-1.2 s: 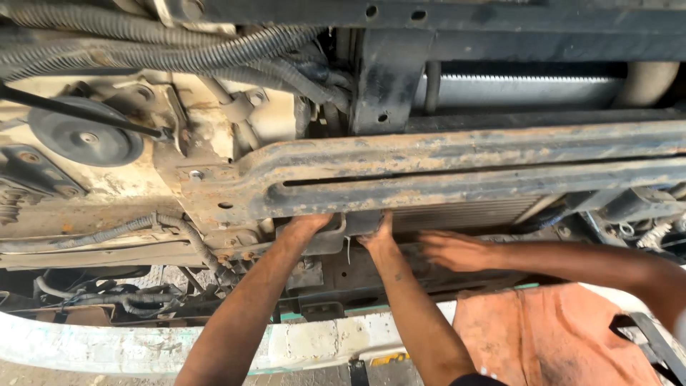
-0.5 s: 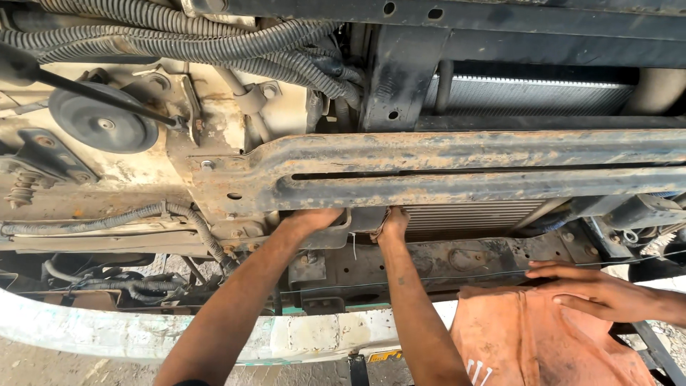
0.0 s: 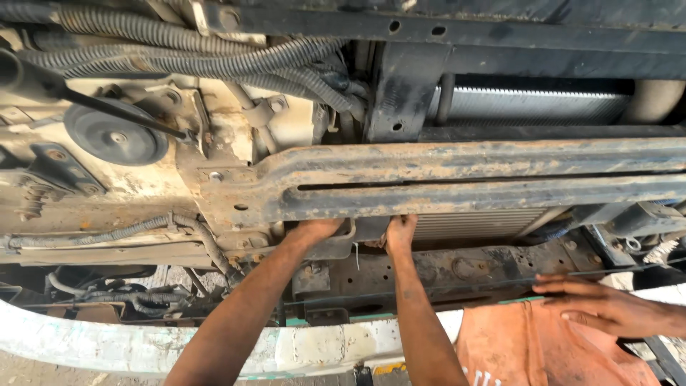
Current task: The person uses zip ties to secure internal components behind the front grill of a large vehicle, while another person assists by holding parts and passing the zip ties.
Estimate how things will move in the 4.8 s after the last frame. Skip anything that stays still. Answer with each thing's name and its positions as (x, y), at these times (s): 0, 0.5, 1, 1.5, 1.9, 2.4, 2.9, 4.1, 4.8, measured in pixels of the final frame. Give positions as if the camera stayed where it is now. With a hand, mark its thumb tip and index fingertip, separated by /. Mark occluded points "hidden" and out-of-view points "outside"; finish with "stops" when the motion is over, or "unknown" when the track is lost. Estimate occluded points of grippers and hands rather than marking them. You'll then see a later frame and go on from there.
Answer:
white zip tie: (357, 256) (365, 256) (378, 257) (392, 252) (398, 248) (382, 256) (385, 254) (389, 256) hidden
left hand: (347, 204)/(343, 196) (343, 204)/(340, 198) (355, 241)/(343, 227) (360, 106)/(380, 74) (360, 105)/(365, 82) (364, 107)/(365, 93) (369, 103)/(366, 101) (368, 103)/(362, 103) (351, 116)/(364, 89)
right hand: (395, 210)/(393, 212) (393, 209)/(387, 213) (392, 216)/(392, 213) (391, 205)/(389, 206) (393, 200)/(391, 201) (394, 208)/(391, 208) (399, 203)/(387, 208) (406, 197)/(401, 199) (397, 213)/(398, 204)

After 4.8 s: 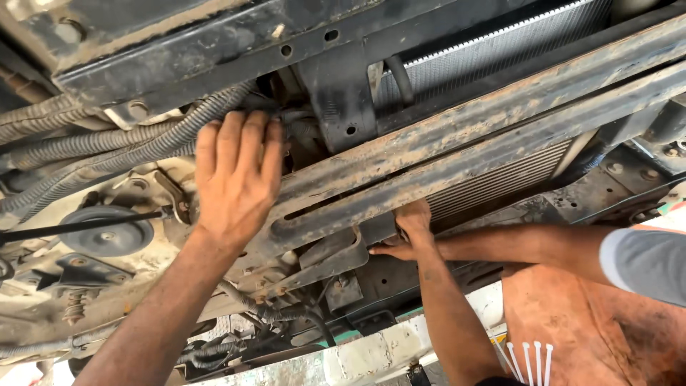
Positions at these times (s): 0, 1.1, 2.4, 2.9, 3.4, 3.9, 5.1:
left hand: (273, 146)/(269, 116) (295, 128)/(279, 90) (302, 112)/(300, 92) (294, 112)/(287, 91) (280, 105)/(281, 97) (281, 102)/(285, 89) (259, 152)/(237, 143)
right hand: (399, 204)/(398, 195) (398, 205)/(407, 190) (445, 209)/(447, 196) (551, 179)/(531, 160) (524, 130)/(511, 102) (523, 82)/(511, 48) (524, 88)/(520, 50)

